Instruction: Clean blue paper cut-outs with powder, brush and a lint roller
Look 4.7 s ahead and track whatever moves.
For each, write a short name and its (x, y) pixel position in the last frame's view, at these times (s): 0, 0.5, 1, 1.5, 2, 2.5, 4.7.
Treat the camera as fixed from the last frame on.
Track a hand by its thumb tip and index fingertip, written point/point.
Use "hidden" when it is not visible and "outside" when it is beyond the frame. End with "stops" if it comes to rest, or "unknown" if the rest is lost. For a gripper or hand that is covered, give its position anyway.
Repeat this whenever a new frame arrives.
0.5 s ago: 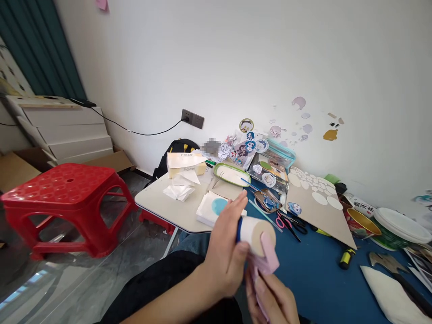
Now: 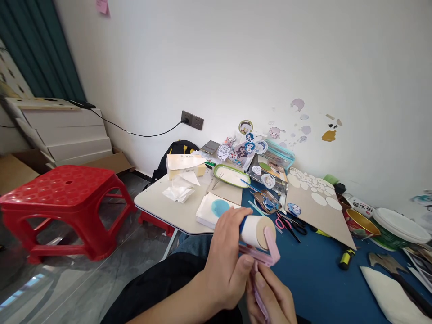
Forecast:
pink lint roller: hidden (259, 239) (258, 243) (280, 209) (275, 212) (280, 225) hidden
dark blue round paper cut-out: (243, 226) (241, 223) (227, 210) (238, 224) (244, 238) (221, 224) (227, 224)
left hand: (246, 256)/(251, 214) (246, 231)/(248, 203) (222, 201)/(235, 207) (234, 214)/(245, 217) (240, 230)/(248, 230) (215, 215)/(220, 208) (210, 207)/(227, 201)

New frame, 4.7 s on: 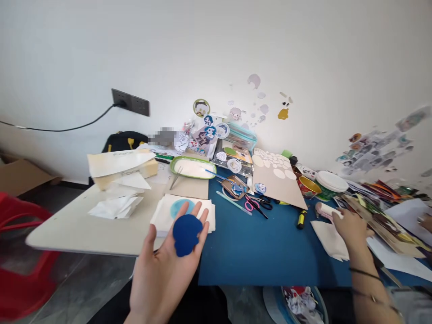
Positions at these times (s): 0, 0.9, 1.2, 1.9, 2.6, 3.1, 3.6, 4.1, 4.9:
dark blue round paper cut-out: (187, 234) (190, 252) (255, 195) (241, 168) (229, 145) (235, 148) (236, 150) (250, 167) (228, 171)
left hand: (158, 222)/(185, 203) (174, 228)/(194, 213) (151, 225)/(180, 205) (171, 159)/(176, 163) (231, 170)/(224, 162) (237, 168)/(228, 162) (230, 161)/(237, 165) (221, 145)/(230, 152) (218, 142)/(219, 143)

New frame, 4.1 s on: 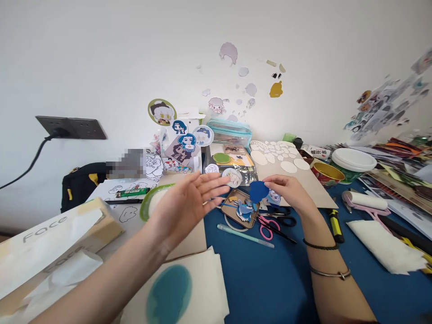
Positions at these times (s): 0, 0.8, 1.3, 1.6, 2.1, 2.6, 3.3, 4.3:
dark blue round paper cut-out: (259, 191) (228, 204) (228, 204) (228, 204) (228, 204) (228, 204) (228, 204) hidden
light blue hair-shaped paper cut-out: hidden hidden (244, 209) (248, 209) (254, 195) (249, 202) (228, 194) (231, 204)
left hand: (204, 171)/(222, 174) (197, 169)/(197, 174) (196, 170)/(197, 175) (195, 172)/(197, 178) (201, 174)/(203, 182) (228, 197)/(231, 200) (227, 193)/(220, 204) (225, 206)/(232, 197)
right hand: (264, 183)/(262, 184) (243, 190)/(239, 191) (244, 214)/(246, 210) (248, 213)/(248, 209) (255, 193)/(251, 190) (252, 192)/(248, 197) (273, 173)/(269, 183) (235, 210)/(242, 218)

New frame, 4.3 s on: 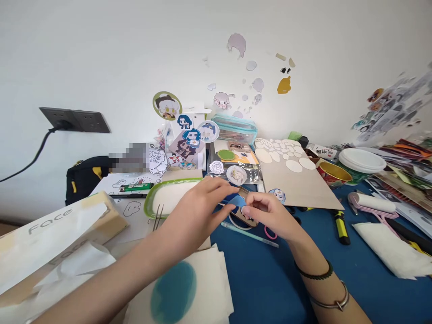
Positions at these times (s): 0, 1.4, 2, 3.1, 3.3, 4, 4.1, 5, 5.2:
light blue hair-shaped paper cut-out: (237, 202) (241, 211) (240, 209) (237, 203) (236, 204) (239, 210) (239, 211) (247, 202) (247, 202)
left hand: (231, 204)/(239, 194) (234, 209)/(248, 205) (235, 210)/(246, 197) (239, 196)/(247, 197) (238, 197)/(247, 197) (238, 196)/(246, 203) (240, 198)/(246, 203) (246, 207)/(248, 203) (247, 209)/(250, 205)
right hand: (240, 208)/(248, 216) (245, 205)/(244, 216) (244, 204)/(247, 219) (243, 210)/(237, 206) (249, 202)/(245, 189) (252, 204)/(245, 196) (252, 204)/(246, 195) (249, 210)/(249, 214) (251, 210)/(247, 214)

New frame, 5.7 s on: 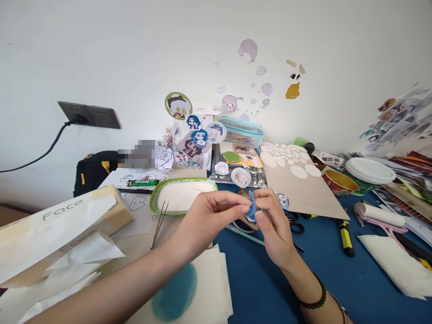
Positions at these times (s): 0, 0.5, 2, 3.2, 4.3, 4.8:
light blue hair-shaped paper cut-out: (252, 204) (251, 203) (247, 206) (229, 199) (204, 169) (202, 170)
small blue-and-white paper piece: hidden hidden hidden (241, 221) (244, 173) (247, 171)
left hand: (253, 209)/(254, 206) (253, 207)/(253, 205) (249, 205)/(249, 210) (238, 192)/(234, 204) (213, 158)/(211, 171) (212, 156)/(209, 170)
right hand: (258, 211)/(251, 218) (258, 210)/(250, 218) (251, 209)/(248, 220) (253, 217)/(246, 225) (243, 170)/(242, 175) (246, 170)/(245, 175)

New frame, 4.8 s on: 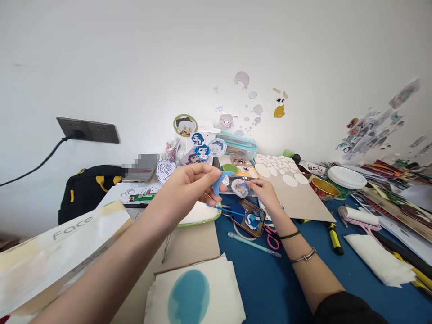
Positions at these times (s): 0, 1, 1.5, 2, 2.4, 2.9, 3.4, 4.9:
light blue hair-shaped paper cut-out: (219, 182) (225, 183) (226, 187) (227, 188) (228, 191) (228, 191) (227, 190) (235, 230)
small blue-and-white paper piece: (246, 182) hidden hidden hidden hidden (244, 187) (244, 178) (239, 213)
left hand: (228, 170)/(224, 182) (232, 175)/(226, 188) (233, 178)/(228, 189) (234, 180)/(230, 194) (235, 182)/(231, 197) (236, 183)/(230, 196) (231, 181)/(229, 184) (242, 218)/(240, 233)
right hand: (246, 181)/(245, 186) (244, 177)/(244, 183) (244, 180)/(246, 187) (247, 182)/(248, 188) (245, 185)/(245, 190) (245, 185)/(245, 190) (254, 180)/(245, 183) (241, 210)/(243, 212)

